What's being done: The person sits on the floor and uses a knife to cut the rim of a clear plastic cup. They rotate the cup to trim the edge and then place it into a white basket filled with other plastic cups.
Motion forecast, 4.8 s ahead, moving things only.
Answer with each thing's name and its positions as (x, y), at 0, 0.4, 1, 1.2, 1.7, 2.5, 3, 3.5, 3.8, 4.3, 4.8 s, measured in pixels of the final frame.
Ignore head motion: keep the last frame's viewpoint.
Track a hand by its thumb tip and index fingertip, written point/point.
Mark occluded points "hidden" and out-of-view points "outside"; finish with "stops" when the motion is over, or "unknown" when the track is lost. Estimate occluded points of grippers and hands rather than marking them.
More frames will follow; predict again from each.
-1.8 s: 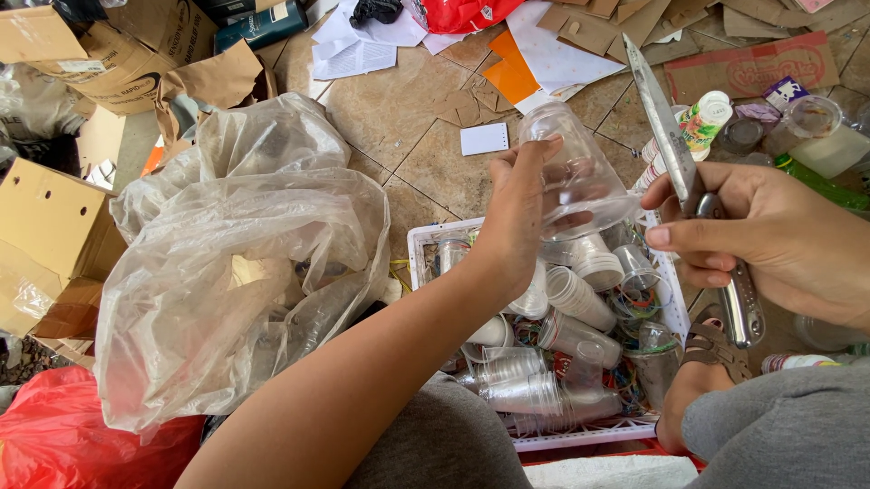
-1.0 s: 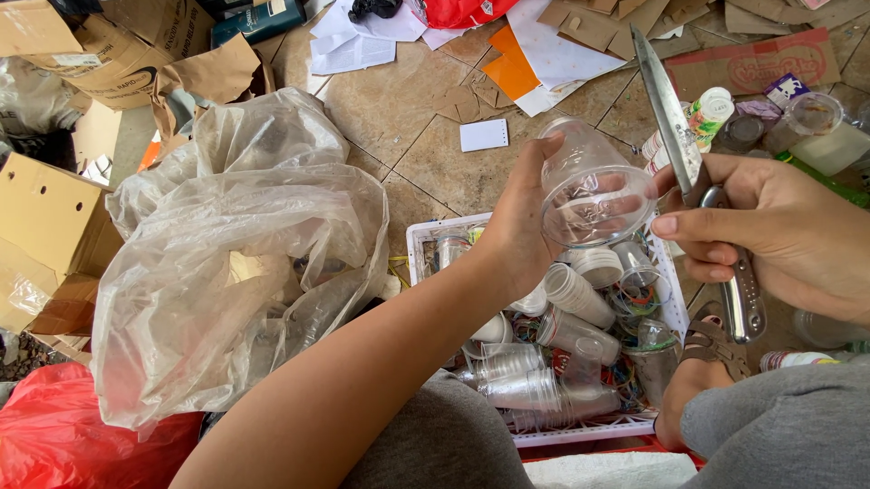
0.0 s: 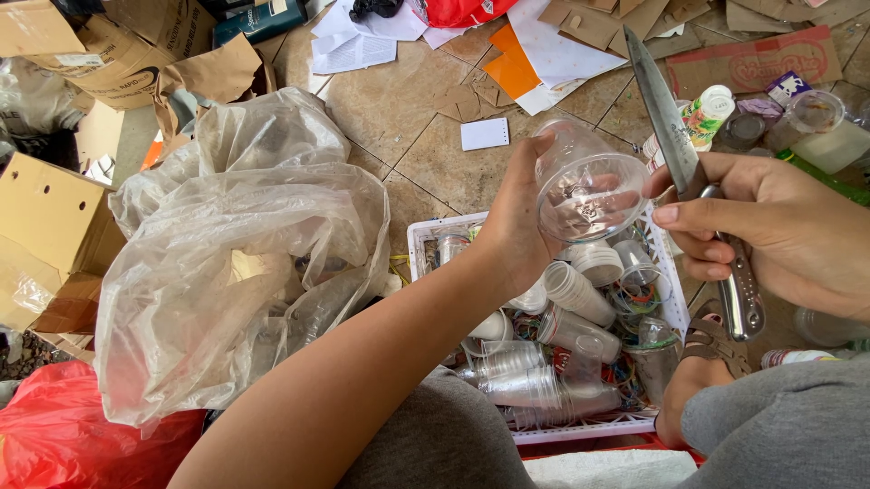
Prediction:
clear plastic cup: (587, 182) (583, 182) (579, 177) (582, 178) (585, 176) (586, 176) (587, 172) (580, 162) (579, 160) stops
knife with metal handle: (701, 192) (701, 193) (707, 224) (704, 226) (704, 225) (700, 222) (703, 219) (703, 225) stops
left hand: (542, 140)/(567, 137) (538, 139)/(579, 143) (528, 142)/(570, 147) (529, 141)/(569, 145) (531, 140)/(563, 145) (533, 143)/(581, 153) (548, 146)/(554, 156) (548, 143)/(527, 131) (558, 142)/(532, 131) (548, 139)/(518, 124) (548, 138)/(516, 127)
right hand: (667, 217)/(646, 198) (700, 150)/(658, 180) (692, 179)/(663, 190) (695, 192)/(671, 198) (682, 174)/(668, 198) (679, 175)/(663, 196) (683, 168)/(668, 193) (684, 168)/(675, 196) (679, 178)/(675, 199) (682, 178)/(676, 198) (689, 165)/(676, 188)

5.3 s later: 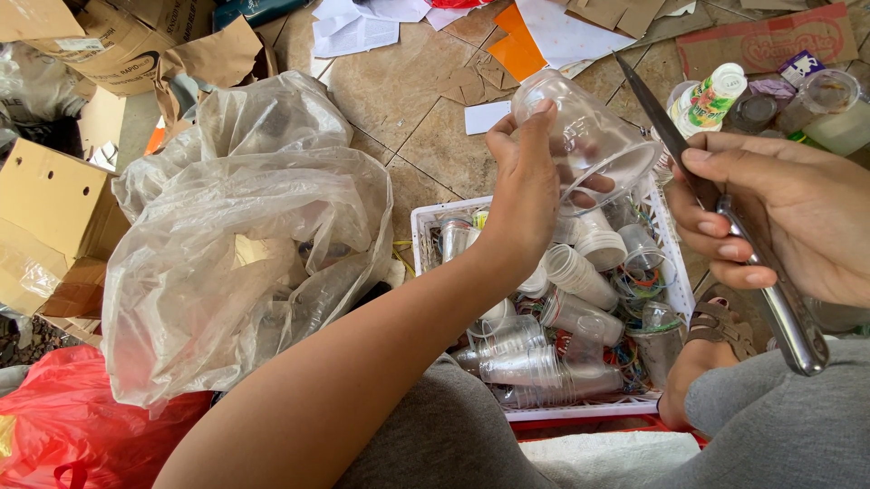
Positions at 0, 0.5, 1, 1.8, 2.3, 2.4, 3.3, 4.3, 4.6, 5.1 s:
clear plastic cup: (583, 140) (589, 142) (573, 131) (582, 136) (582, 136) (592, 143) (577, 137) (590, 143) (598, 155) (594, 151)
left hand: (541, 107)/(538, 111) (555, 111)/(536, 113) (535, 105)/(519, 104) (541, 108)/(530, 108) (548, 107)/(527, 106) (567, 115)/(539, 111) (549, 109)/(519, 107) (566, 120)/(531, 115) (569, 130)/(539, 133) (571, 124)/(531, 122)
right hand: (696, 155)/(685, 181) (694, 160)/(688, 188) (698, 157)/(683, 179) (702, 157)/(684, 184) (705, 158)/(689, 181) (707, 152)/(692, 179) (710, 149)/(695, 174) stops

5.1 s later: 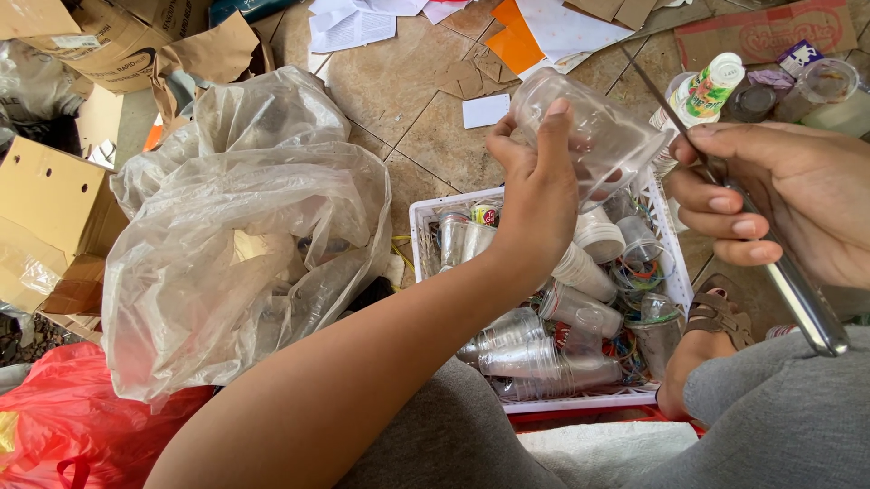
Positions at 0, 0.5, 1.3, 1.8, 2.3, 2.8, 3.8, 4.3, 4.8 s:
clear plastic cup: (586, 137) (565, 120) (575, 126) (584, 129) (574, 125) (586, 134) (581, 128) stops
left hand: (561, 109)/(523, 110) (531, 93)/(511, 94) (541, 98)/(519, 100) (560, 99)/(523, 98) (543, 98)/(515, 97) (559, 110)/(525, 108) (555, 104)/(519, 101) (563, 97)/(520, 85) (557, 101)/(516, 93)

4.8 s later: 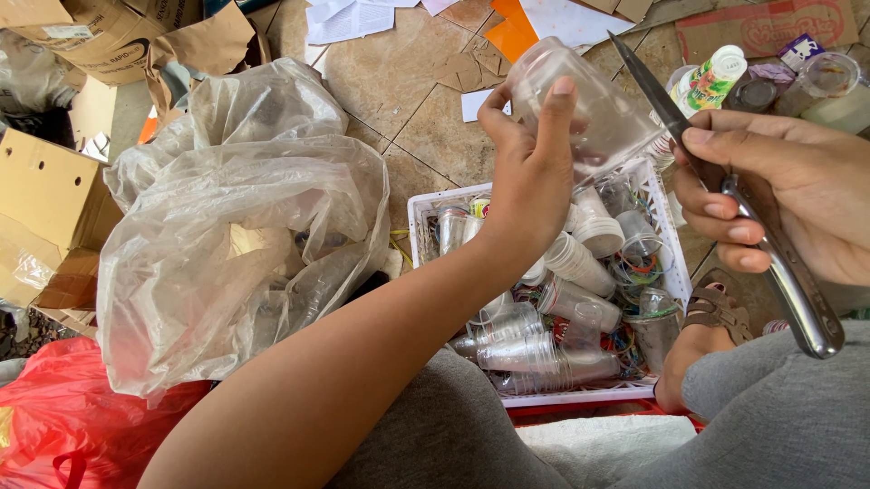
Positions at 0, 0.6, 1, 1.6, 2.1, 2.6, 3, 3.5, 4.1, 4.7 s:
clear plastic cup: (580, 111) (586, 117) (585, 114) (584, 118) (580, 118) (584, 117) (572, 109) (583, 109) (569, 97) (566, 99)
knife with metal handle: (725, 185) (723, 188) (724, 187) (722, 189) (721, 190) (723, 189) (723, 187) (719, 190) (717, 194) (713, 199)
left hand: (558, 88)/(515, 82) (569, 93)/(522, 85) (567, 91)/(518, 82) (567, 92)/(522, 93) (560, 89)/(517, 93) (565, 90)/(518, 92) (546, 82)/(509, 87) (566, 89)/(516, 79) (548, 78)/(506, 64) (523, 83)/(511, 74)
right hand: (695, 135)/(683, 158) (693, 136)/(683, 162) (695, 137)/(680, 163) (692, 138)/(678, 166) (690, 141)/(672, 165) (693, 139)/(676, 161) (692, 137)/(675, 162) (690, 142)/(669, 166) (687, 150)/(680, 180) (682, 154)/(671, 185)

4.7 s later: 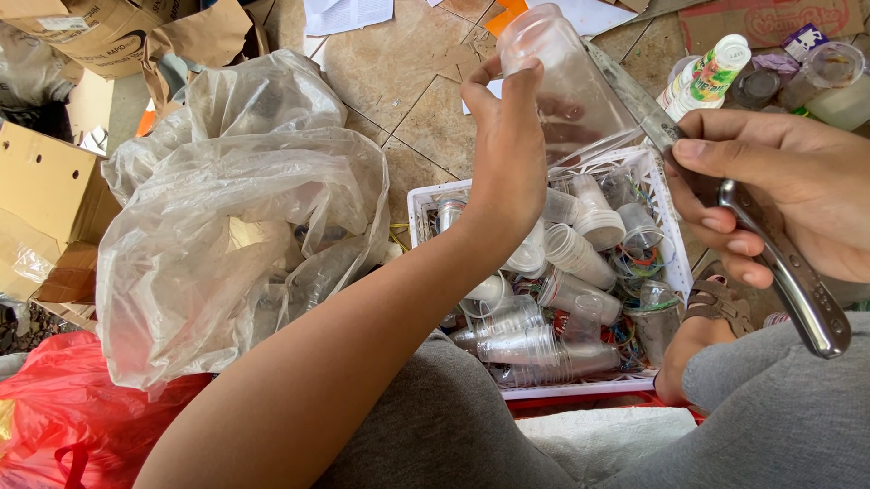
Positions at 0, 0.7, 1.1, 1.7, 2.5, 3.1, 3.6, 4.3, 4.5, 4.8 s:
clear plastic cup: (568, 86) (581, 95) (570, 84) (568, 83) (575, 88) (560, 79) (549, 76) (556, 80) stops
left hand: (524, 69)/(512, 61) (541, 75)/(523, 71) (525, 63)/(514, 67) (527, 59)/(533, 75) (533, 62)/(543, 72) (516, 50)/(528, 59) (502, 49)/(517, 58) (511, 52)/(524, 59) (516, 51)/(528, 62) (518, 55)/(529, 67)

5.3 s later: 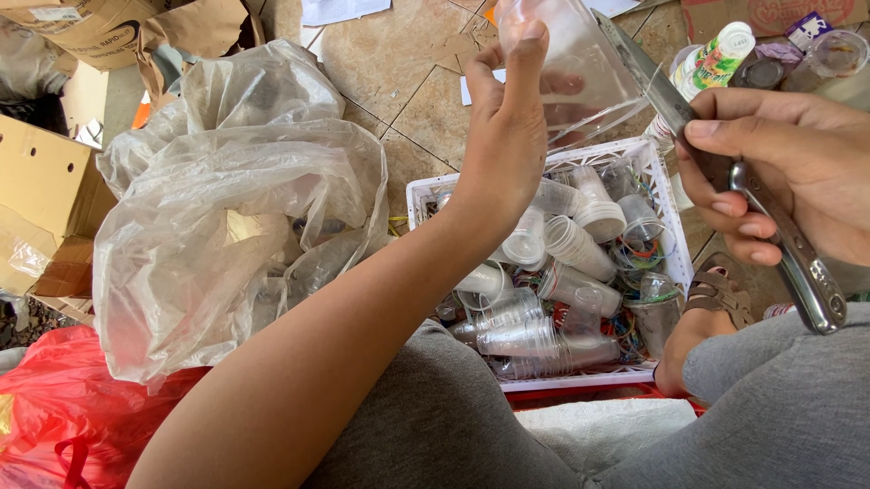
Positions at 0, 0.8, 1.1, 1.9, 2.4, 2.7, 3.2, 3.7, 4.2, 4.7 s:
clear plastic cup: (568, 71) (567, 65) (591, 74) (606, 82) (612, 88) (608, 85) (605, 85) (597, 84) (597, 83) (579, 77)
knife with metal handle: (727, 167) (729, 159) (745, 146) stops
left hand: (531, 38)/(523, 43) (529, 35)/(513, 33) (565, 46)/(547, 40) (582, 55)/(571, 52) (590, 58)/(578, 57) (582, 56)/(571, 53) (579, 55)/(572, 53) (568, 53)/(562, 51) (566, 50)/(561, 49) (547, 41)/(558, 58)
right hand: (698, 130)/(686, 154) (701, 119)/(690, 141) (690, 153)/(679, 128) (685, 163)/(687, 135) (683, 165)/(691, 147) (689, 156)/(689, 142) (692, 151)/(692, 140) (694, 152)/(695, 145) (697, 155)/(696, 147) (695, 155)/(697, 153)

